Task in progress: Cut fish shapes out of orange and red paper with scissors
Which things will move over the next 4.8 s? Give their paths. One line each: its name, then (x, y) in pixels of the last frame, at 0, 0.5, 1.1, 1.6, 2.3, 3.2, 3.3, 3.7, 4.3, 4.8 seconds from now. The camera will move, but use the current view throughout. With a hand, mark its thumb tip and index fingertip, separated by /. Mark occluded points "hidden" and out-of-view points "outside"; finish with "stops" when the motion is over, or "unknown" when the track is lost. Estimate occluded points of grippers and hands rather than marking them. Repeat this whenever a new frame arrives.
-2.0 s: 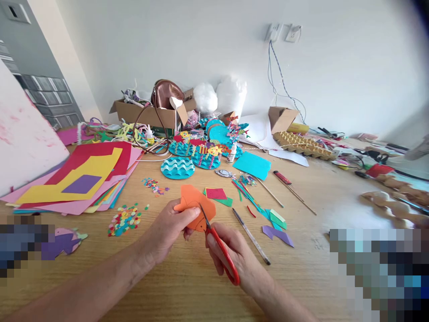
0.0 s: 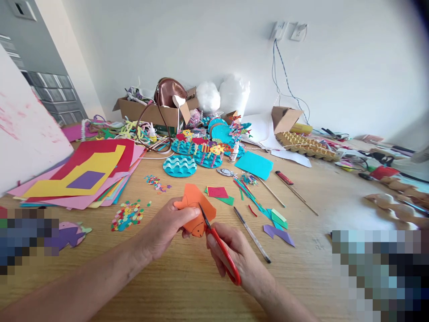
orange paper fish cutout: (196, 209) (196, 211) (195, 213) (193, 216) (194, 214) (190, 220) (190, 221) (191, 212) (198, 213) (197, 214)
left hand: (201, 210)/(198, 222) (201, 210)/(198, 222) (201, 213)/(196, 223) (199, 214)/(197, 222) (202, 210)/(201, 221) (198, 215)/(199, 226) (198, 216)/(196, 229) (199, 212)/(197, 221) (204, 209)/(205, 220) (204, 212)/(209, 217)

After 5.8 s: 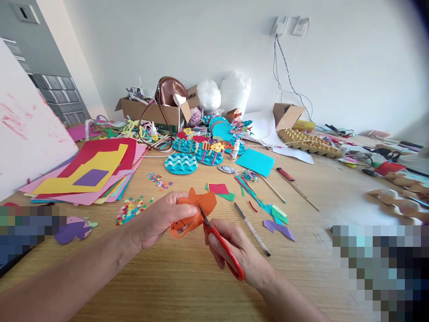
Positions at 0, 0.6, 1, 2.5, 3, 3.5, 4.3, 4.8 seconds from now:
orange paper fish cutout: (193, 210) (191, 212) (190, 213) (189, 212) (189, 212) (188, 213) (191, 209) (206, 202)
left hand: (201, 210)/(206, 214) (198, 214)/(196, 221) (196, 216)/(193, 220) (194, 208)/(187, 218) (193, 208)/(184, 221) (193, 209)/(184, 221) (196, 198)/(193, 204) (205, 196)/(207, 198)
right hand: (206, 232)/(214, 250) (203, 235)/(216, 253) (202, 238)/(216, 256) (204, 236)/(212, 254) (202, 238)/(212, 254) (201, 238)/(214, 255) (205, 230)/(214, 249) (214, 218)/(212, 240)

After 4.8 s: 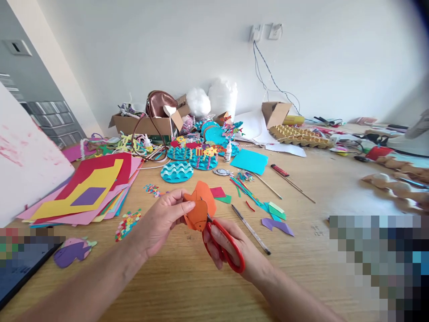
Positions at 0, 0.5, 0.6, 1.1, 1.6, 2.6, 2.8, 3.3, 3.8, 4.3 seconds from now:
orange paper fish cutout: (198, 207) (205, 207) (205, 210) (205, 209) (206, 211) (205, 213) (205, 216) (205, 217) (208, 215) (208, 215)
left hand: (197, 202)/(200, 203) (203, 202)/(208, 203) (202, 203)/(205, 209) (202, 203)/(202, 204) (204, 204)/(204, 208) (203, 205)/(202, 211) (202, 208)/(201, 214) stops

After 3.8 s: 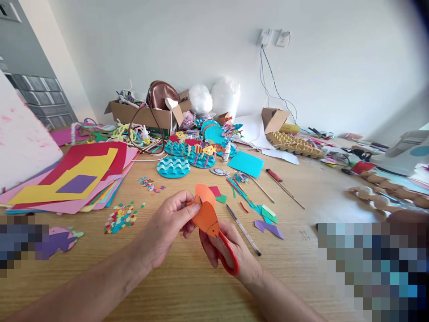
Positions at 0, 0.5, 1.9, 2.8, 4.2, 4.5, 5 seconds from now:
orange paper fish cutout: (206, 213) (206, 213) (206, 215) (205, 217) (196, 229) (195, 230) (185, 238)
left hand: (202, 204)/(201, 212) (203, 204)/(199, 214) (202, 204)/(200, 215) (202, 204)/(200, 216) (196, 211)/(191, 220) (195, 212)/(193, 221) (190, 218)/(185, 223)
right hand: (205, 227)/(204, 244) (206, 227)/(205, 244) (205, 226)/(204, 247) (203, 229)/(192, 239) (203, 226)/(208, 251) (202, 227)/(208, 249) (202, 234)/(209, 256)

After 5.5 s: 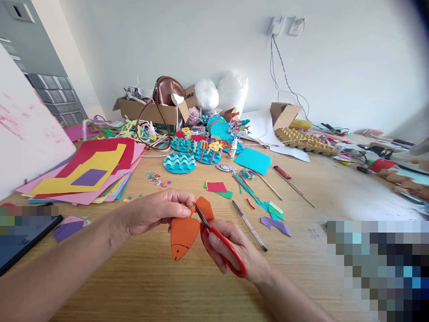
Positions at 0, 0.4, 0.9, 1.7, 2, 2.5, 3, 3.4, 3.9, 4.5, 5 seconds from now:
red-handled scissors: (219, 241) (218, 241) (220, 227) (225, 180) (222, 185) (211, 192) (212, 194) (214, 212) (207, 222) stops
orange paper fish cutout: (184, 233) (177, 233) (180, 225) (196, 194) (192, 199) (189, 201) (185, 193) (168, 174) (176, 183) stops
left hand: (193, 213)/(186, 215) (188, 215)/(184, 214) (186, 208)/(180, 212) (201, 191)/(202, 192) (197, 196)/(193, 203) (193, 199)/(189, 205) (191, 195)/(193, 200) (176, 179)/(177, 182) (183, 187)/(185, 190) stops
right hand: (206, 231)/(214, 253) (206, 234)/(214, 255) (207, 222)/(208, 232) (206, 186)/(214, 181) (205, 188)/(214, 186) (196, 201)/(204, 193) (197, 194)/(204, 194) (202, 204)/(209, 218) (196, 215)/(204, 228) stops

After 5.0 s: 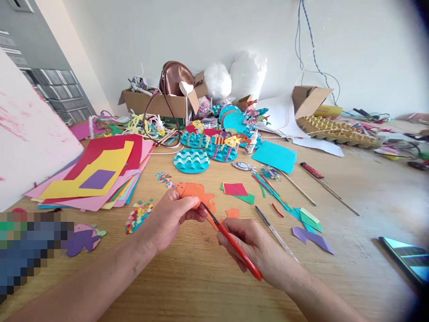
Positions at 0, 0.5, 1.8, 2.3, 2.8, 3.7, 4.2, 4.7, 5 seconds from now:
red-handled scissors: (232, 241) (232, 242) (232, 242) (245, 215) (246, 216) (244, 217) (241, 214) stops
orange paper fish cutout: (193, 193) (193, 193) (194, 193) (207, 204) (213, 211) (210, 208) (213, 234) stops
left hand: (202, 200)/(207, 202) (203, 200)/(207, 203) (201, 197)/(204, 203) (212, 208)/(211, 216) (220, 216)/(221, 219) (219, 214)/(217, 219) (222, 223)/(223, 226) stops
right hand: (216, 234)/(232, 253) (216, 235)/(232, 254) (218, 238)/(235, 254) (222, 227)/(231, 210) (221, 221)/(232, 211) (222, 223)/(233, 213) (225, 226)/(233, 214) (226, 227)/(230, 209) (224, 228)/(230, 210)

